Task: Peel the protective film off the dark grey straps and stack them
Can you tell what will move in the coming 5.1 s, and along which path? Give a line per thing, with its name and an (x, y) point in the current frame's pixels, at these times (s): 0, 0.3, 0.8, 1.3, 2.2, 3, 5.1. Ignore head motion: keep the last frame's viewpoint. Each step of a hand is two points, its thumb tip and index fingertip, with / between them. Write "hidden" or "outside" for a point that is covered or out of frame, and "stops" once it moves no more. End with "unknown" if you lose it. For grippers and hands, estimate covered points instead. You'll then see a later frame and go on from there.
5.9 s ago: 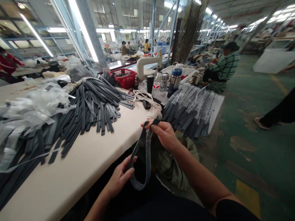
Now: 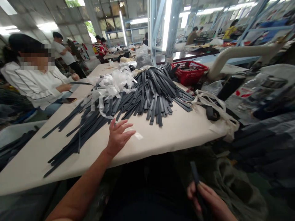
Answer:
dark grey strap: hidden (170, 171) (148, 146) (167, 150) (179, 178) (175, 170) (175, 171)
clear plastic film sleeve: (111, 118) (123, 131) (126, 135) (127, 133) (130, 132) (139, 144) (154, 157)
left hand: (131, 132)/(134, 132) (142, 156)/(149, 159) (141, 166)/(144, 163) (148, 150)/(147, 154) (162, 158)/(161, 158) (183, 175)/(184, 173) (201, 190)/(201, 189)

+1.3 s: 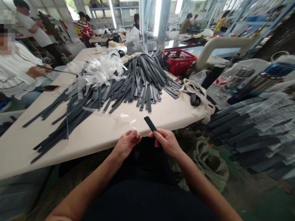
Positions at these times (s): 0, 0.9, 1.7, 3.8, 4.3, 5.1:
dark grey strap: (154, 130) (164, 152) (161, 148) (161, 148) (163, 149) (156, 174)
clear plastic film sleeve: (118, 117) (120, 116) (129, 128) (143, 138) (145, 139) (154, 173)
left hand: (137, 131)/(137, 135) (150, 138)/(150, 139) (167, 150)/(169, 149) (180, 159)/(181, 160) (181, 160)/(186, 168) (146, 126)/(150, 127)
right hand: (152, 133)/(148, 138) (169, 155)/(165, 145) (188, 160)/(183, 150) unknown

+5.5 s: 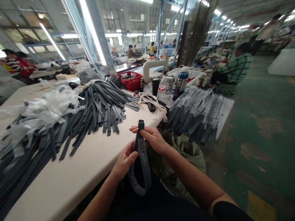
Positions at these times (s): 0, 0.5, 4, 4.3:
dark grey strap: (142, 192) (145, 182) hidden hidden
clear plastic film sleeve: (142, 192) (145, 186) hidden hidden
dark grey strap: hidden hidden (76, 127) (88, 127)
left hand: (140, 150)/(142, 144) (152, 163)/(153, 171) (70, 145)/(71, 147) (84, 149)/(85, 151)
right hand: (141, 130)/(133, 133) (158, 132)/(152, 131) (178, 130)/(174, 127) (158, 136)/(153, 131)

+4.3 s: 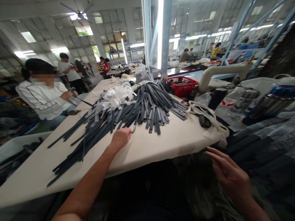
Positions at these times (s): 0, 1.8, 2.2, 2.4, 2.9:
dark grey strap: (137, 119) (181, 180) (183, 169) (173, 172) (165, 166)
clear plastic film sleeve: hidden (125, 115) (126, 128) (126, 131) (127, 131)
left hand: (130, 135)/(130, 137) (137, 141)/(139, 138) (148, 142)/(149, 142) stops
right hand: (210, 160)/(204, 152) (179, 178)/(174, 184) (180, 171)/(177, 177) (174, 175)/(174, 184) (166, 169)/(167, 178)

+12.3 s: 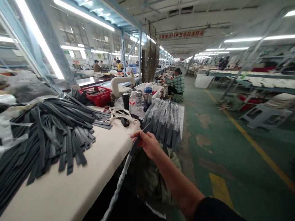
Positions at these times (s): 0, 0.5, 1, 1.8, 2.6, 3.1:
dark grey strap: (118, 188) (158, 170) (154, 108) hidden hidden hidden
clear plastic film sleeve: (117, 190) (157, 172) (154, 108) hidden hidden hidden
right hand: (140, 133)/(133, 138) (186, 108)/(183, 113) (161, 100)/(162, 99) (161, 105)/(161, 102) (85, 182)/(79, 177) unknown

